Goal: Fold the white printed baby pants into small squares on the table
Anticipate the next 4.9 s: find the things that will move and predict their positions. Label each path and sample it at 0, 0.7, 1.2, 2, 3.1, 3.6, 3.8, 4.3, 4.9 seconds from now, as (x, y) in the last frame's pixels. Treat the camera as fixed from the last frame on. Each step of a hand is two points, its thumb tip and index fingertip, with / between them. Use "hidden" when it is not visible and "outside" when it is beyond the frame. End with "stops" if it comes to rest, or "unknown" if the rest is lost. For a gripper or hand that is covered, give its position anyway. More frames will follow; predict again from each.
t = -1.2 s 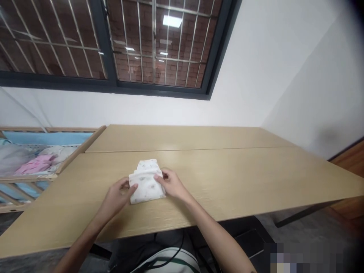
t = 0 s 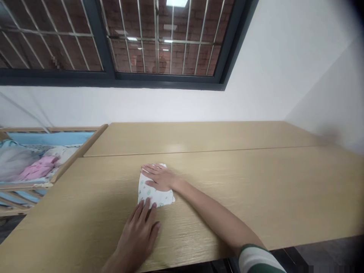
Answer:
white printed baby pants: (155, 187) (159, 179) (156, 175) (156, 177) (157, 175) (156, 174) (158, 174) (161, 178) (157, 178)
left hand: (157, 222)/(157, 205) (148, 190)/(149, 191) (147, 182)/(150, 179) (146, 178)/(140, 168) (155, 186)/(150, 169) (148, 179)/(153, 176) (146, 176)/(150, 173) (154, 181)/(149, 170) (151, 183)/(149, 177)
right hand: (146, 182)/(140, 171) (170, 206)/(160, 180) (164, 177)/(164, 178) (167, 171)/(167, 160) (168, 182)/(160, 175) (163, 182)/(158, 175) (162, 181)/(167, 161) (165, 168)/(174, 162) (168, 171)/(171, 164)

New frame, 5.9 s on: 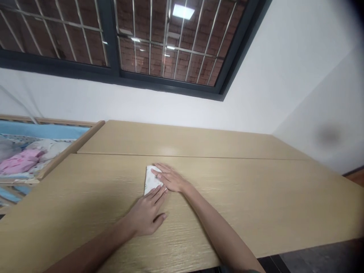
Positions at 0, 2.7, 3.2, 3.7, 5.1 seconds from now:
white printed baby pants: (154, 180) outside outside (131, 208) (151, 196)
right hand: (158, 176)/(151, 170) outside (76, 261)/(75, 252) (173, 152)/(169, 144) (173, 156)/(171, 156)

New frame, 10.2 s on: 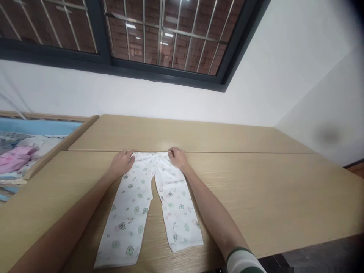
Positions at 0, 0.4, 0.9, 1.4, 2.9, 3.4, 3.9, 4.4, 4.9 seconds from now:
white printed baby pants: (148, 193) (147, 195) (148, 193) (148, 195) (125, 210) (128, 206) (134, 203) (137, 205) (137, 205)
left hand: (133, 156)/(135, 151) (154, 168)/(152, 170) (198, 242)/(189, 233) (197, 240)/(191, 236) unknown
right hand: (170, 152)/(168, 151) (170, 152)/(169, 151) (170, 151)/(170, 149) (171, 152)/(171, 149) (98, 193)/(96, 181) (99, 265)/(89, 239) (127, 168)/(127, 157) (137, 163)/(133, 153) (144, 259)/(142, 248)

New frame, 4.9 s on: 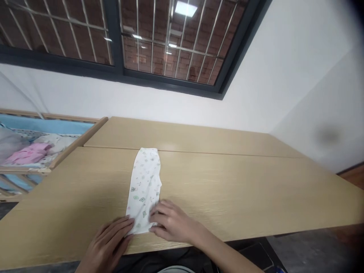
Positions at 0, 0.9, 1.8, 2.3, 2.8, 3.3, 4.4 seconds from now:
white printed baby pants: (144, 191) (146, 191) (149, 173) (146, 172) (147, 171) (148, 170) (146, 168)
left hand: (128, 234)/(135, 225) (133, 238)/(138, 228) (144, 152)/(141, 154) (140, 154)/(139, 156) (142, 153)/(140, 152) (140, 153)/(139, 152) (148, 196)/(146, 191)
right hand: (151, 231)/(149, 224) (157, 227)/(153, 225) (158, 151)/(157, 155) (154, 158)/(155, 156) (151, 155)/(150, 157) unknown

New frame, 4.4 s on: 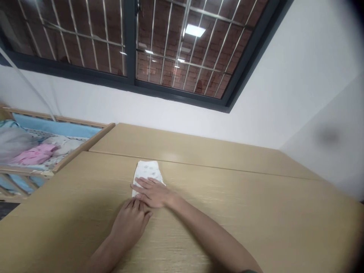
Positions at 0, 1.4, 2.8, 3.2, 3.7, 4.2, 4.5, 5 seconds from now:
white printed baby pants: (147, 179) (152, 186) (151, 174) (151, 174) (151, 175) (153, 174) (154, 173) (160, 175)
left hand: (148, 211)/(145, 205) (141, 198)/(142, 201) (155, 185)/(153, 171) (154, 185)/(148, 171) (153, 183)/(148, 170) (154, 185)/(149, 170) (153, 181)/(151, 172) (152, 177)/(151, 172)
right hand: (136, 196)/(131, 185) (156, 216)/(151, 195) (151, 182)/(150, 169) (151, 181)/(153, 168) (153, 185)/(156, 167) (157, 182)/(153, 172) (158, 179)/(154, 172) (167, 172)/(175, 163)

